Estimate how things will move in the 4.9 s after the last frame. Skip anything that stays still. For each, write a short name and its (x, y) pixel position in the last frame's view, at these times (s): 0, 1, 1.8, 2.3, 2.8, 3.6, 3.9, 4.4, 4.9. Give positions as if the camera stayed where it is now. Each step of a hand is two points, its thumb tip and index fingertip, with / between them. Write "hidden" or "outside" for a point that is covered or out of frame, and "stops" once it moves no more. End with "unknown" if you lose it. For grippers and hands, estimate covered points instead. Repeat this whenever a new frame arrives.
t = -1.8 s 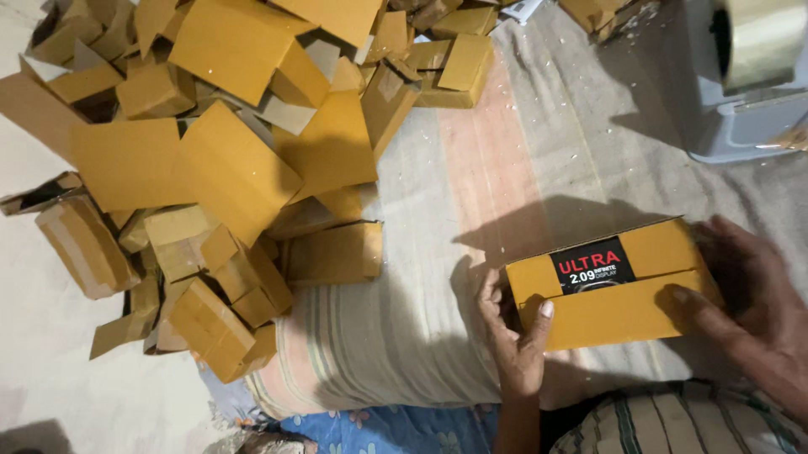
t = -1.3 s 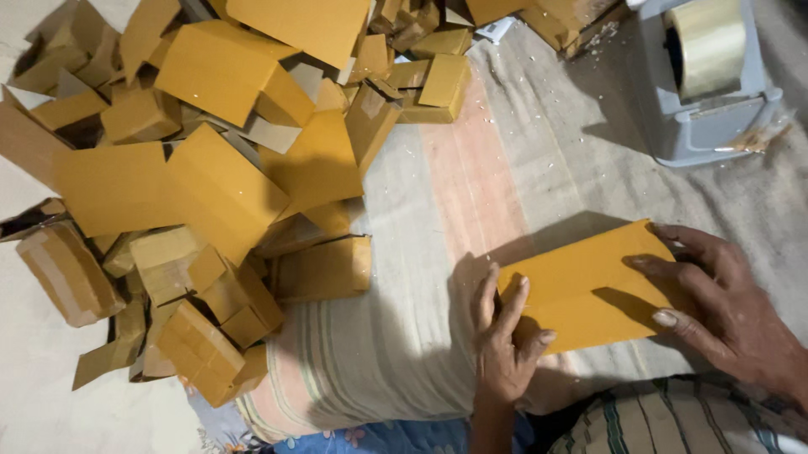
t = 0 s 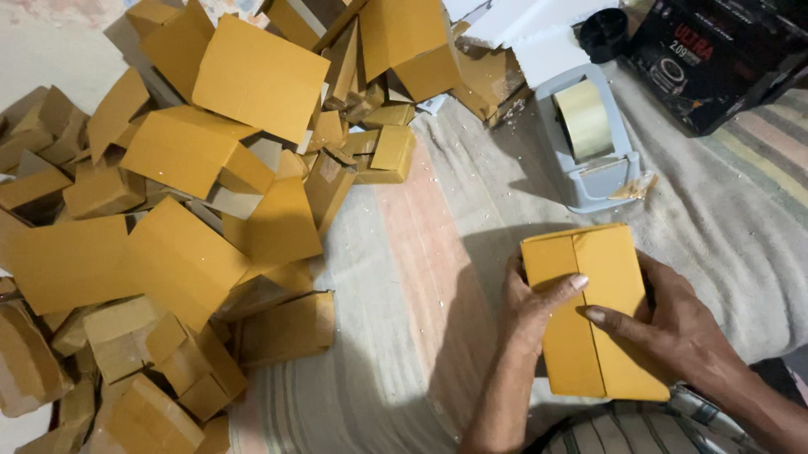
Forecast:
yellow cardboard box: (591, 315) (644, 273) (631, 265) (635, 271) (630, 271) (634, 271) (637, 274) (647, 299) (643, 281)
left hand: (580, 277)/(543, 242) (617, 228)/(609, 215) (606, 221)/(597, 212) (606, 225)/(595, 217) (608, 226)/(589, 217) (608, 226)/(588, 216) (607, 229)/(595, 215) (587, 218)/(591, 228) (616, 238)/(609, 218)
right hand: (593, 311)/(626, 259) (638, 156)/(658, 121) (600, 156)/(618, 131) (628, 185)/(642, 179) (622, 186)/(639, 183) (615, 215)/(686, 180) (604, 209)/(640, 194) (620, 237)/(645, 202) (636, 209)/(654, 192)

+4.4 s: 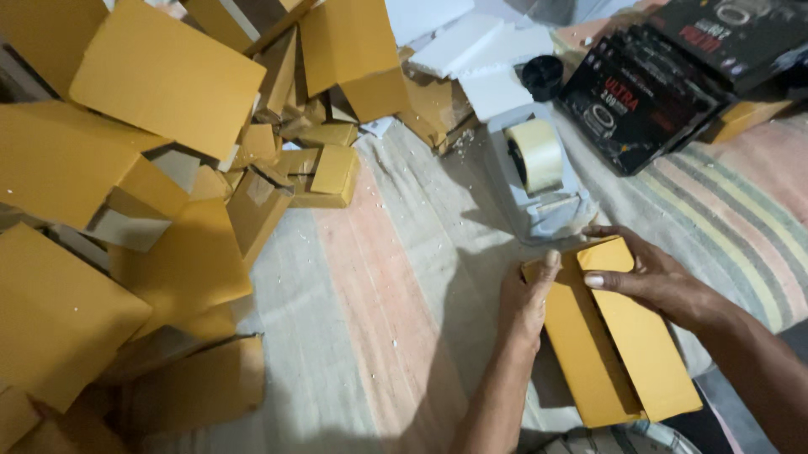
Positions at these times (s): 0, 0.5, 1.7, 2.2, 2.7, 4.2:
yellow cardboard box: (610, 334) (605, 316) (596, 298) (595, 296) (596, 297) (595, 280)
left hand: (554, 254)/(550, 262) (586, 276)/(572, 254) (579, 255)/(560, 241) (576, 255)/(550, 242) (578, 255)/(554, 240) (567, 225)/(552, 218)
right hand: (586, 273)/(595, 237) (594, 245)/(601, 227) (567, 210)/(579, 216) (571, 201)/(566, 220) (565, 213)/(571, 214) (565, 235)/(621, 152)

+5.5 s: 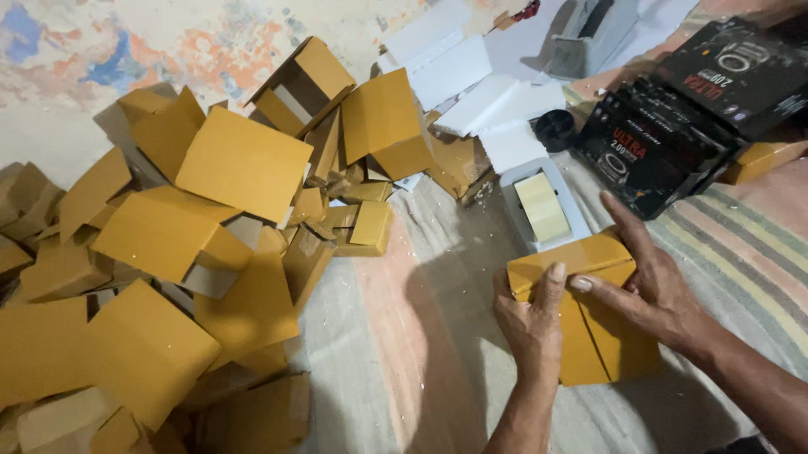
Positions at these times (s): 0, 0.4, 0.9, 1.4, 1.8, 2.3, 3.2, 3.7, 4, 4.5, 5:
yellow cardboard box: (587, 306) (584, 307) (586, 311) (584, 292) (584, 306) (607, 324) (631, 354) (638, 362) (644, 369) (646, 376) (640, 368)
left hand: (558, 267)/(537, 268) (558, 268)/(538, 268) (564, 282)/(539, 276) (575, 283)/(542, 269) (582, 311)/(539, 296) (612, 344)/(551, 303) (575, 354)/(567, 348) (574, 334)/(563, 303) (581, 350)/(558, 309) (591, 368)/(560, 322) (586, 360)/(549, 312)
right hand: (578, 280)/(612, 199) (588, 266)/(609, 212) (584, 277)/(611, 216) (591, 285)/(621, 210) (592, 304)/(614, 272) (620, 321)/(631, 281) (684, 316)/(675, 342) (667, 333)/(656, 320) (677, 347)/(662, 321) (688, 371)/(674, 332) (632, 298)/(645, 283)

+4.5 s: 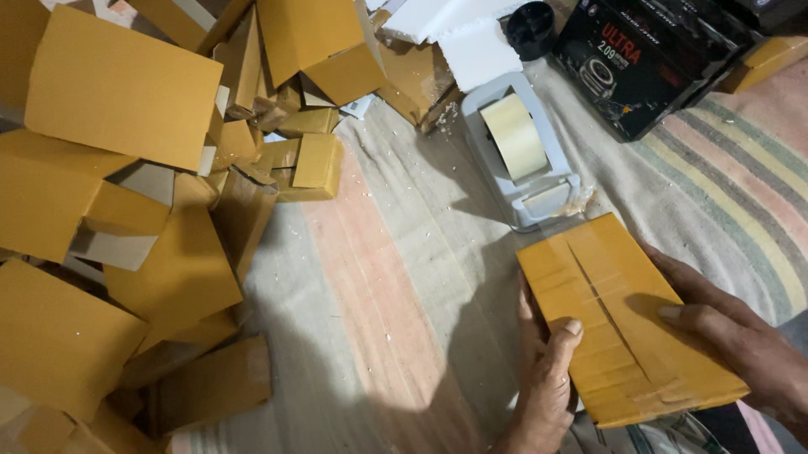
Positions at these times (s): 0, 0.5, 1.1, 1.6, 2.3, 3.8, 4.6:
yellow cardboard box: (624, 322) (618, 313) (624, 315) (624, 306) (631, 296) (628, 292) (623, 287)
left hand: (570, 325)/(534, 269) (563, 314)/(522, 257) (537, 263)/(531, 240) (534, 254)/(534, 241) (530, 247)/(536, 231) (527, 249)/(534, 228) (534, 254)/(532, 228)
right hand: (666, 311)/(651, 267) (615, 237)/(626, 216) (610, 233)/(625, 219) (604, 224)/(599, 214) (612, 211)/(608, 206) (623, 210)/(610, 204) (626, 211)/(607, 200)

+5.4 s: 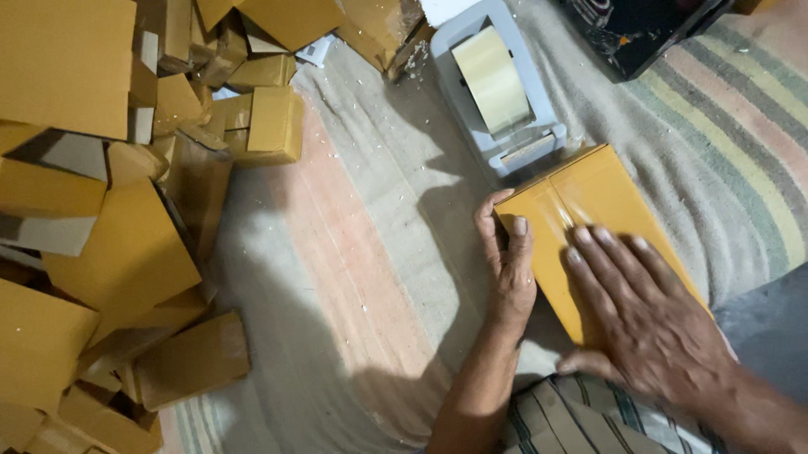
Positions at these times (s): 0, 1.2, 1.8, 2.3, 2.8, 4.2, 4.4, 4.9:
yellow cardboard box: (598, 250) (595, 273) (596, 267) (594, 267) (566, 244) (575, 241) (576, 237) (583, 236)
left hand: (515, 221)/(512, 194) (513, 227)/(507, 199) (512, 225)/(509, 198) (513, 219)/(510, 197) (506, 221)/(495, 192) (507, 197)/(506, 200) (494, 194)/(504, 201) (588, 240)/(525, 190)
right hand: (561, 371)/(578, 248) outside/(616, 335) (565, 198)/(582, 148) (560, 203)/(575, 159) (556, 197)/(584, 140) (594, 143)/(620, 121) (558, 169)/(622, 116) (642, 81)/(635, 106)

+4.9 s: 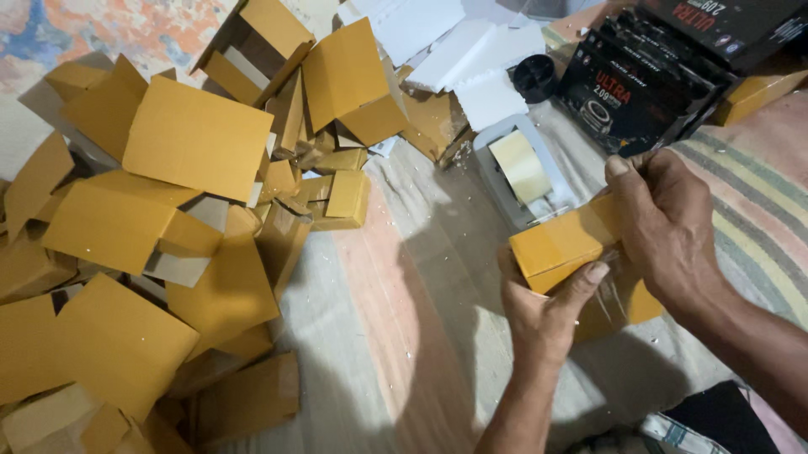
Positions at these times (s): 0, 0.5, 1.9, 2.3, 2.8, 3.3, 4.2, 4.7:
yellow cardboard box: (586, 267) (632, 322) (626, 324) (617, 314) (609, 307) (612, 308) (590, 296) (593, 296)
left hand: (583, 263)/(542, 236) (647, 367)/(577, 313) (548, 270)/(535, 253) (528, 260)/(535, 249) (525, 261)/(532, 246) (523, 259)/(529, 243) stops
right hand: (614, 166)/(617, 182) (743, 262)/(702, 261) (640, 283)/(633, 249) (627, 277)/(630, 240) (633, 271)/(636, 245) (638, 271)/(642, 245) (531, 321)/(543, 235) (574, 416)/(581, 317)

